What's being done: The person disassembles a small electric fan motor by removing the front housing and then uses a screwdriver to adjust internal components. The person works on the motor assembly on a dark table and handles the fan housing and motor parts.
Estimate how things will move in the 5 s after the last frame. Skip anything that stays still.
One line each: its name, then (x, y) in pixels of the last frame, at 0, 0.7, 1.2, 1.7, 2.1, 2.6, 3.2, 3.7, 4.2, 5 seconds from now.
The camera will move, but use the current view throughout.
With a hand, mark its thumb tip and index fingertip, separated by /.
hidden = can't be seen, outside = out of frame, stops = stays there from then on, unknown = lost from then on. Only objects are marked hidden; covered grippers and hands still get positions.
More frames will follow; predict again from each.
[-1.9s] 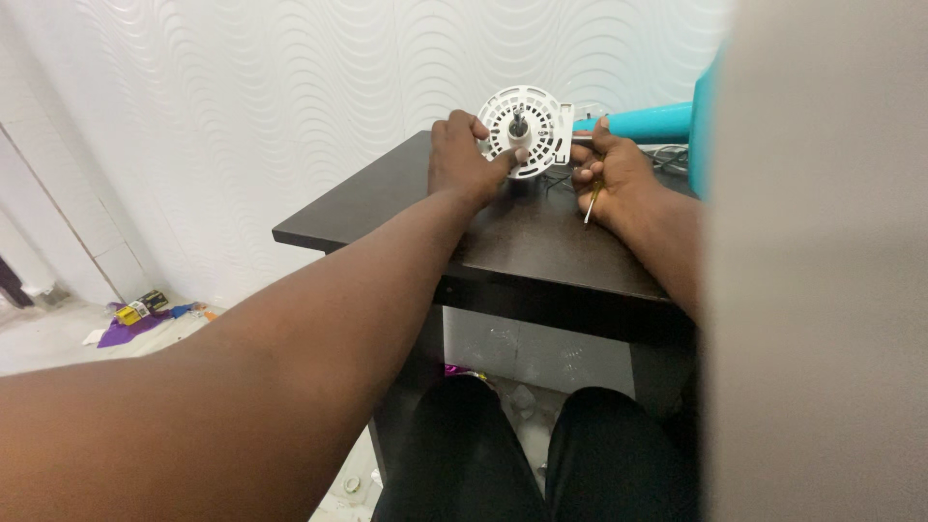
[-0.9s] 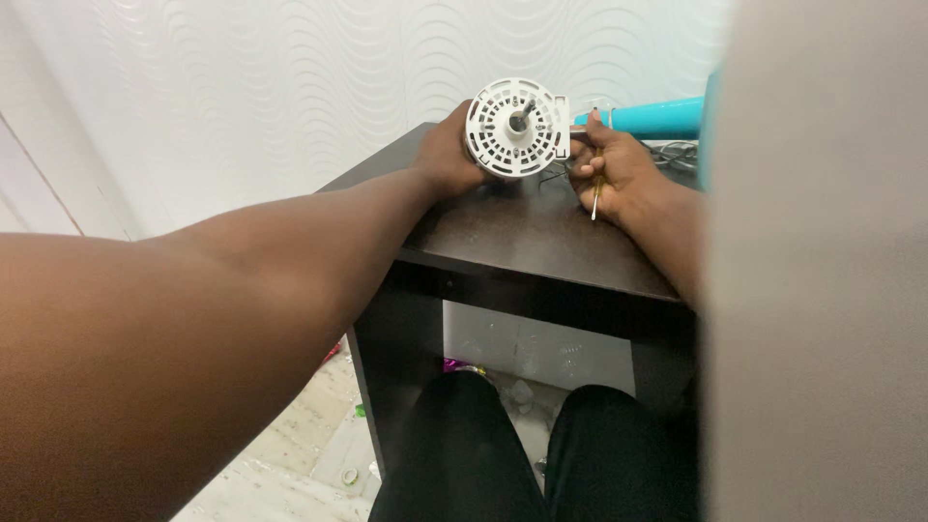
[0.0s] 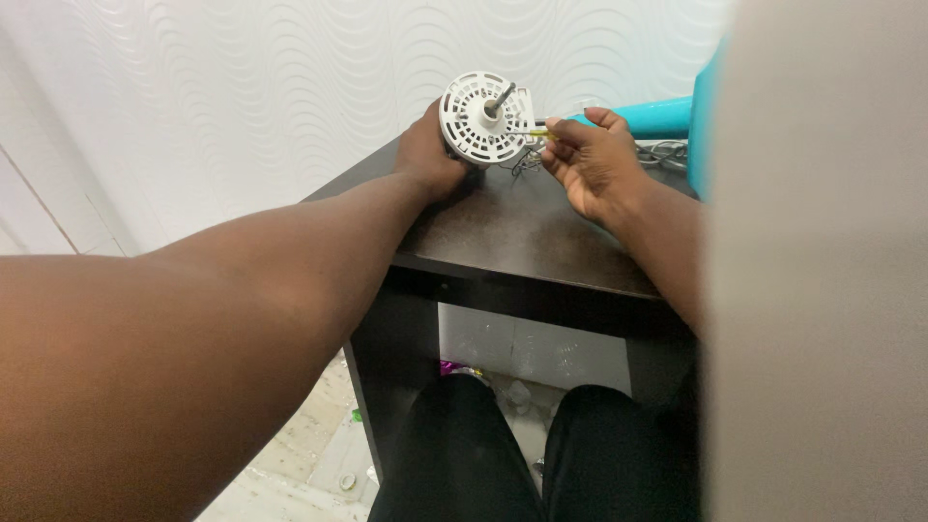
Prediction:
yellow-handled screwdriver: (547, 133) (558, 117) (547, 115) (542, 116) (525, 104) (517, 117) (517, 114) (515, 121) (516, 104) (526, 102)
right hand: (555, 123)/(590, 113) (528, 113)/(565, 86) (519, 116)/(552, 86) (521, 122)/(548, 82) (516, 105)/(546, 89) (508, 92)/(553, 102) (511, 104)/(546, 74) (516, 99)/(558, 105) (515, 93)/(553, 105) (522, 88)/(563, 77)

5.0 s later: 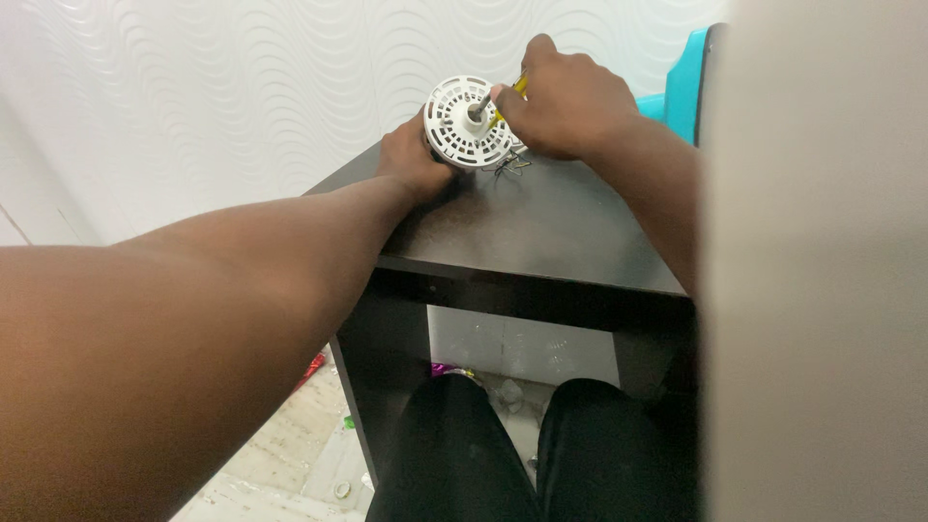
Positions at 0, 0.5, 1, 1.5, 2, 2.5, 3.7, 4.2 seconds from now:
yellow-handled screwdriver: (508, 103) (498, 114) (502, 109) (498, 123) (506, 119) (512, 107) (504, 105) (507, 97)
right hand: (503, 90)/(543, 77) (503, 73)/(533, 89) (504, 81)/(518, 81) (497, 109)/(537, 106) (510, 112)/(541, 100) (497, 114)/(526, 98) (497, 121)/(511, 94) (499, 120)/(517, 95)

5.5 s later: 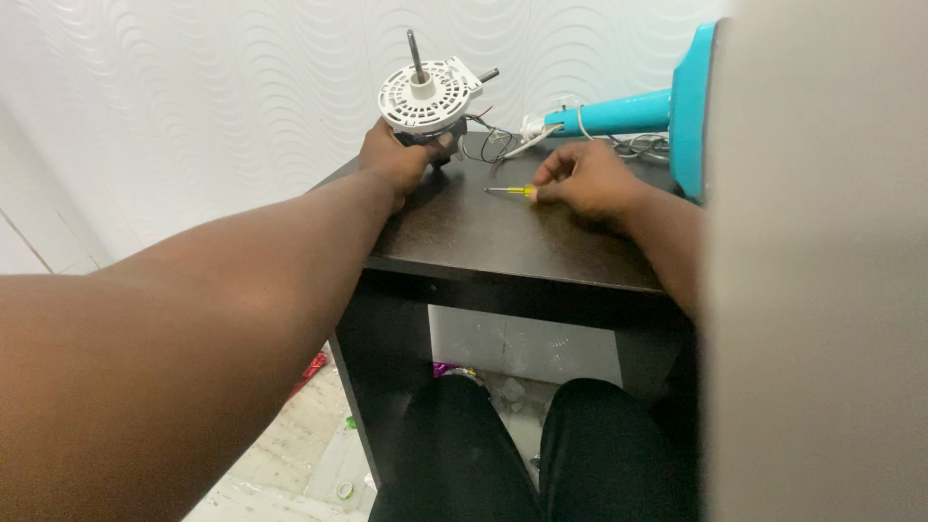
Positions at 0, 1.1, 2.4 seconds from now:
fan motor with white round housing: (426, 107) (433, 104) (483, 146)
left hand: (448, 141)/(415, 123) (452, 141)/(420, 120) (459, 162)/(450, 105)
right hand: (536, 194)/(540, 184) (593, 128)/(604, 135) (515, 167)/(540, 116)

